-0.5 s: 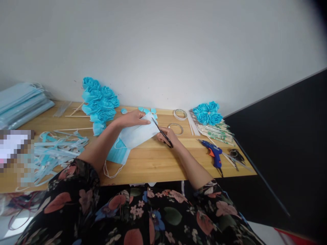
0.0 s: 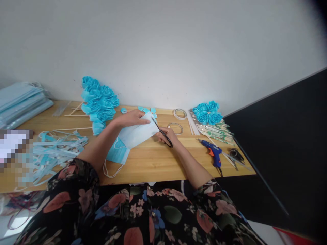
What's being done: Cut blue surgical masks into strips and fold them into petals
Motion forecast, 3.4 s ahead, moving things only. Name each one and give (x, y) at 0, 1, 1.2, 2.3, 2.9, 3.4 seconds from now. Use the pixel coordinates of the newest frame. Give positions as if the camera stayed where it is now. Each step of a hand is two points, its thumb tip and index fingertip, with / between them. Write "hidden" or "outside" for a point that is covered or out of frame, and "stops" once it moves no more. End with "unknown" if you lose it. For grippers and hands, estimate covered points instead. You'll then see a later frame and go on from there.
black-handled scissors: (163, 133) (163, 134) (163, 134) (175, 125) (170, 129) (163, 134)
pale blue-white surgical masks: (139, 132) (139, 134) (139, 134) (151, 116) (141, 110) (148, 113)
left hand: (149, 123)/(145, 124) (152, 124)/(148, 127) (151, 124)/(148, 127) (141, 117)/(141, 110) (126, 103)/(126, 98) (137, 110)/(144, 113)
right hand: (155, 133)/(154, 135) (154, 134)/(154, 135) (154, 135)/(153, 135) (169, 119)/(168, 128) (165, 122)/(158, 125) (158, 128)/(150, 130)

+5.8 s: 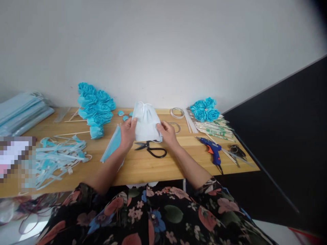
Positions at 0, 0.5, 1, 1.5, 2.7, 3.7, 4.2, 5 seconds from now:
pale blue-white surgical masks: (147, 123) (151, 136) (151, 140) (152, 127) (151, 128) (155, 138) (154, 129) (146, 128)
right hand: (157, 124)/(157, 126) (159, 123)/(164, 131) (157, 124)/(157, 129) (157, 124)/(157, 128) (160, 121)/(166, 131) (163, 120)/(160, 122) (167, 116)/(160, 117) (156, 125)/(155, 127)

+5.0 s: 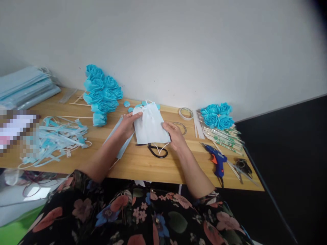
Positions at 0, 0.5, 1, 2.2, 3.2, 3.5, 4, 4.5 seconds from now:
pale blue-white surgical masks: (151, 125) (149, 126) (147, 125) (148, 113) (147, 111) (150, 113) (154, 122) (150, 130)
left hand: (144, 113)/(144, 113) (137, 108)/(141, 113) (139, 113)/(136, 115) unknown
right hand: (162, 124)/(160, 125) (158, 130)/(156, 128) (162, 125)/(158, 121) (171, 119)/(167, 116) (174, 118)/(171, 115) (166, 122)/(169, 116) (169, 122)/(176, 108) (187, 114)/(185, 112)

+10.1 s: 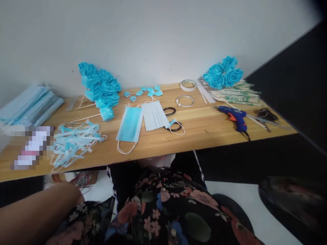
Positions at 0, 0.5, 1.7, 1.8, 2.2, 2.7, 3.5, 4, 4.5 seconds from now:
pale blue-white surgical masks: (154, 116) (154, 116) (138, 90) (134, 97) (133, 98) (134, 98) (148, 105) (155, 119) (154, 120)

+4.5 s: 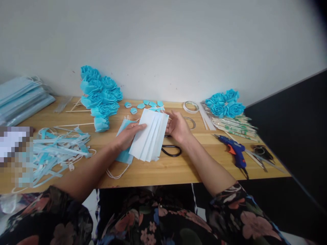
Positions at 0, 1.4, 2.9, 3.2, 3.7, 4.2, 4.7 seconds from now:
pale blue-white surgical masks: (150, 135) (145, 126) (152, 136) (151, 138) (145, 123) (142, 122) (140, 113)
left hand: (148, 125)/(148, 132) (147, 121)/(148, 122) (155, 138)/(152, 138) (153, 141)/(150, 140) (149, 124)/(146, 121) (147, 123)/(144, 120) (143, 119)/(143, 117)
right hand: (170, 110)/(161, 113) (161, 114)/(156, 122) (158, 119)/(159, 126) (159, 119)/(159, 124) (159, 121)/(160, 130) (157, 122)/(158, 133) (151, 128)/(158, 134)

